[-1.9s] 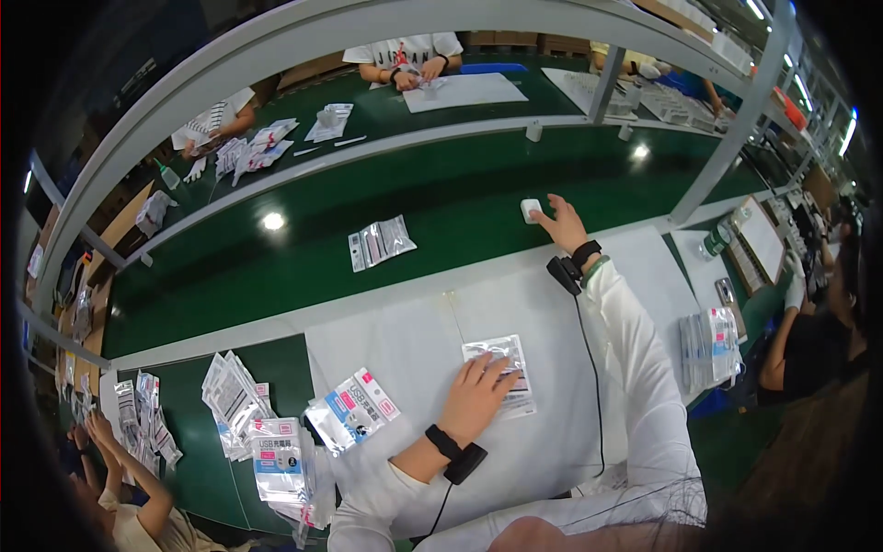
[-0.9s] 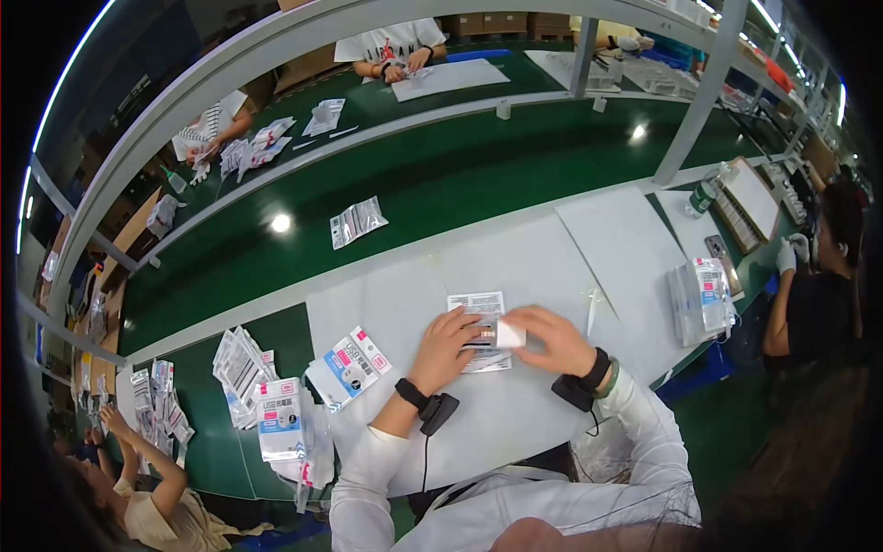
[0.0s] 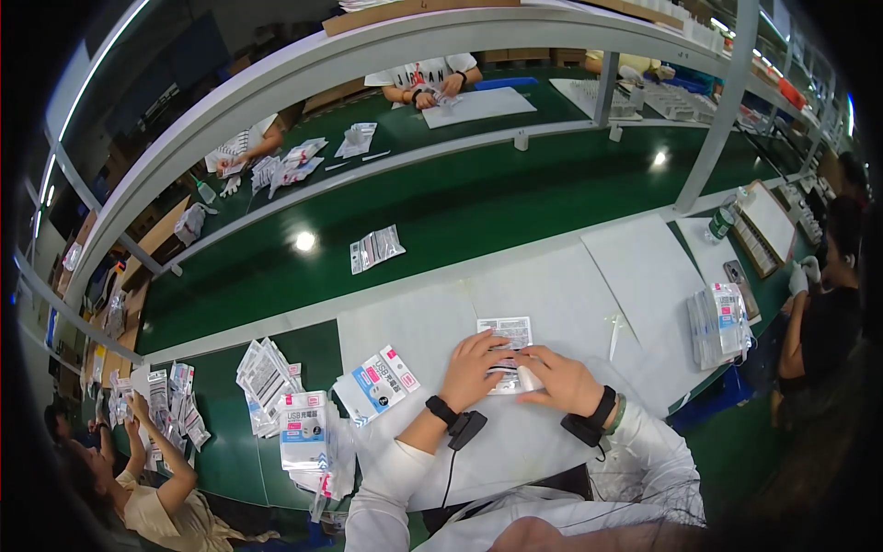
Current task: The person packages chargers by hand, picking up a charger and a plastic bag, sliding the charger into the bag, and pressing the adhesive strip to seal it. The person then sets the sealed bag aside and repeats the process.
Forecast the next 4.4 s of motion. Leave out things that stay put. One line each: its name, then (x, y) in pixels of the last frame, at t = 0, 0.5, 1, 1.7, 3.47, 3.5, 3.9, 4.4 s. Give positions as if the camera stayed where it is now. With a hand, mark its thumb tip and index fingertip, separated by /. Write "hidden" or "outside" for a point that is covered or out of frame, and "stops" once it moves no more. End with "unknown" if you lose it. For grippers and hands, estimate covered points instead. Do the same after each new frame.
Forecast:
white USB charger: (527, 378) (521, 379) (516, 352) (517, 357) hidden hidden hidden hidden
silver printed plastic bag: (506, 352) (507, 349) (508, 357) (507, 348) (492, 334) (493, 335) (496, 343) (500, 347)
left hand: (500, 373)/(511, 354) (501, 370)/(514, 350) (505, 369)/(509, 351) (499, 368)/(509, 353) (479, 328)/(479, 323) (478, 328)/(478, 323) (479, 341)/(479, 331) (474, 380)/(483, 358)
right hand: (534, 386)/(516, 359) (528, 391)/(523, 363) (507, 334)/(515, 327) (525, 372)/(511, 338) (506, 351)/(500, 336) (505, 352)/(499, 337) (504, 359)/(498, 344) (528, 373)/(513, 351)

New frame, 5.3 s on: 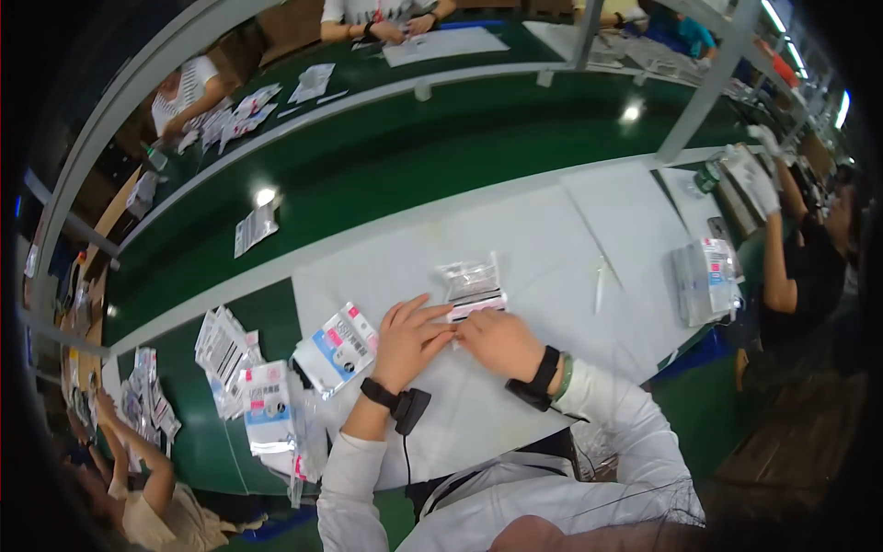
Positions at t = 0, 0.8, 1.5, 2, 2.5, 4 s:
silver printed plastic bag: (473, 290) (468, 299) (471, 301) (477, 304) (472, 302) (429, 166)
left hand: (448, 340)/(452, 328) (434, 333)/(435, 324) (425, 332)/(432, 312) (426, 334)/(446, 313) (453, 334)/(453, 309) (368, 358)/(360, 336)
right hand: (461, 345)/(462, 335) (552, 326)/(553, 321) (678, 352)/(679, 344) (511, 304)/(485, 303) (508, 322)/(494, 295) (483, 246)/(477, 214)

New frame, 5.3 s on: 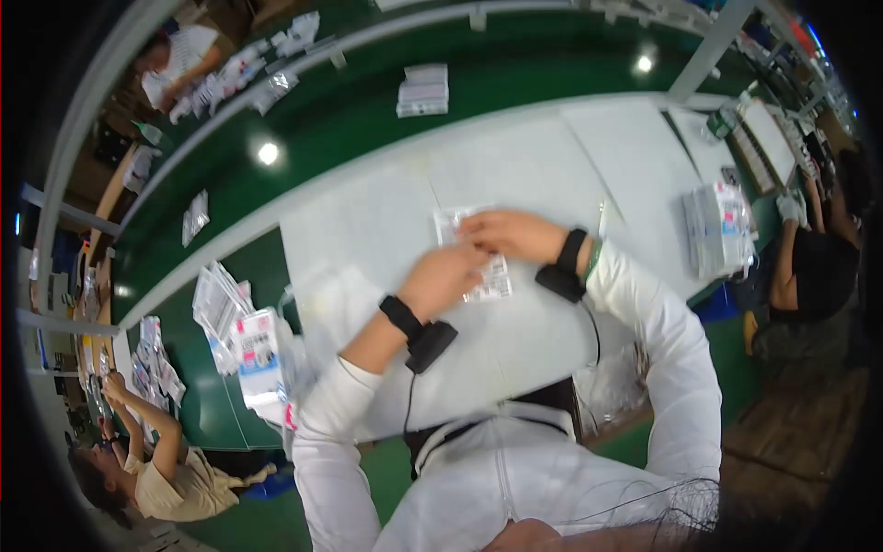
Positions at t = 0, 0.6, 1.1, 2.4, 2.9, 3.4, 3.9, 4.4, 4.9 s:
left hand: (476, 281)/(482, 268) (460, 327)/(479, 311) (464, 287)/(471, 273) (457, 289)/(477, 270) (444, 283)/(467, 257) (441, 282)/(464, 257) (438, 279)/(460, 256) (436, 273)/(458, 250) (444, 279)/(465, 255)
right hand: (486, 250)/(461, 242) (500, 294)/(450, 239) (499, 311)/(454, 229) (497, 281)/(463, 240) (482, 280)/(453, 239) (473, 280)/(447, 237) (472, 277)/(444, 235) (469, 279)/(443, 236) (477, 280)/(450, 237)

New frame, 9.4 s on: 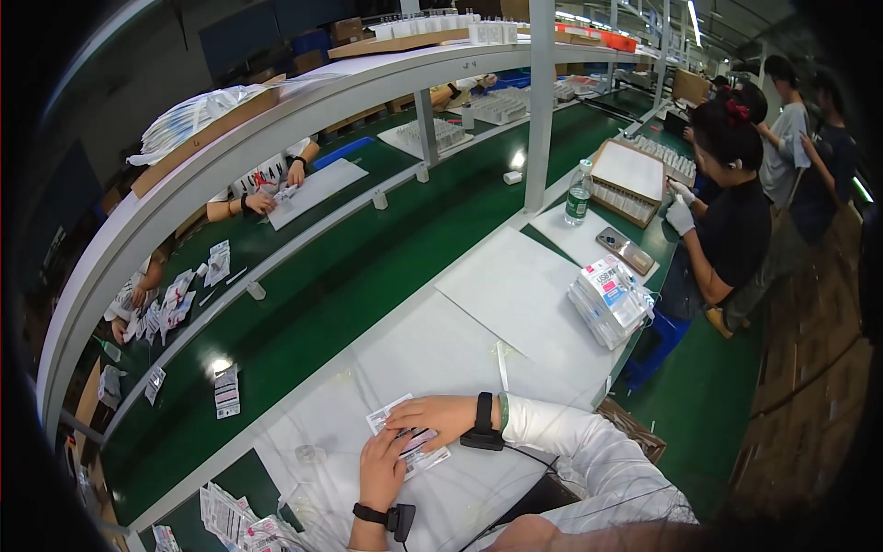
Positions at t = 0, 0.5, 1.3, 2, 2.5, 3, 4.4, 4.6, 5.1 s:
silver printed plastic bag: (408, 436) (409, 436) (411, 434) (410, 435) (410, 435) (421, 433) (417, 432) (415, 431) (397, 406)
white USB charger: (381, 200) (381, 200) (381, 200) (381, 200) (381, 200) (381, 200) (330, 235) (312, 271) (344, 450)
left hand: (401, 460)/(408, 436) (404, 458)/(409, 434) (405, 458)/(412, 434) (403, 459)/(411, 435) (403, 459)/(411, 433) (423, 460)/(426, 430) (430, 461)/(426, 434) (422, 456)/(424, 432) (402, 429)/(404, 412)

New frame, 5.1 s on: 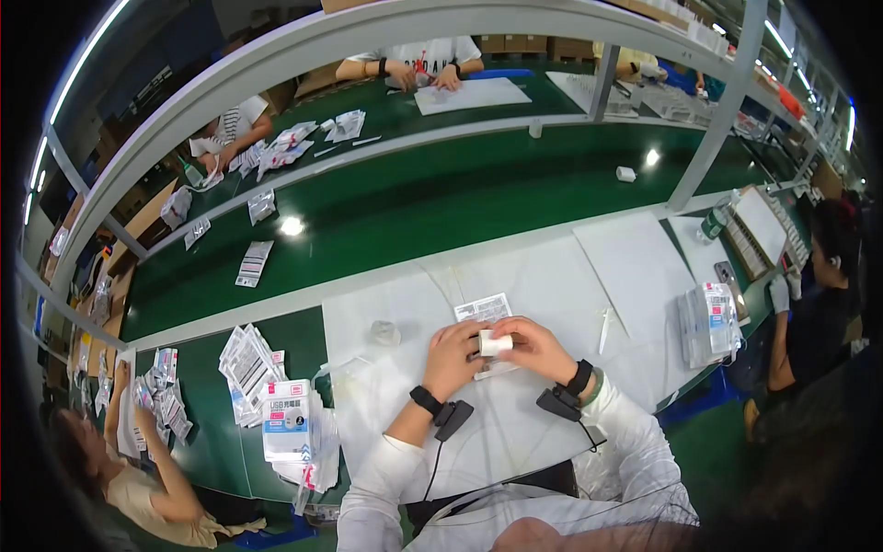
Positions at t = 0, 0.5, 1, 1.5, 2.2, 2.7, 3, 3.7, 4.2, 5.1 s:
silver printed plastic bag: (487, 327) (483, 328) (484, 333) (484, 332) (484, 332) (485, 329) (485, 330) (489, 334) (490, 337) (492, 347)
white USB charger: (495, 344) (502, 355) (505, 328) hidden hidden hidden hidden hidden hidden hidden
left hand: (479, 352)/(490, 336) (488, 347)/(494, 335) (488, 345)/(495, 329) (417, 297)/(427, 323) (441, 316)/(436, 334) (478, 351)/(476, 333) (479, 328)/(480, 317) (481, 322)/(482, 308) (464, 366)/(478, 345) (443, 385)/(471, 367)
right hand: (508, 351)/(495, 328) (510, 370)/(500, 353) (502, 343)/(504, 319) (550, 278)/(554, 305) (533, 296)/(540, 308) (504, 337)/(503, 321) (500, 342)/(497, 328) (499, 347)/(497, 332) (516, 365)/(502, 344) (525, 358)/(518, 345)

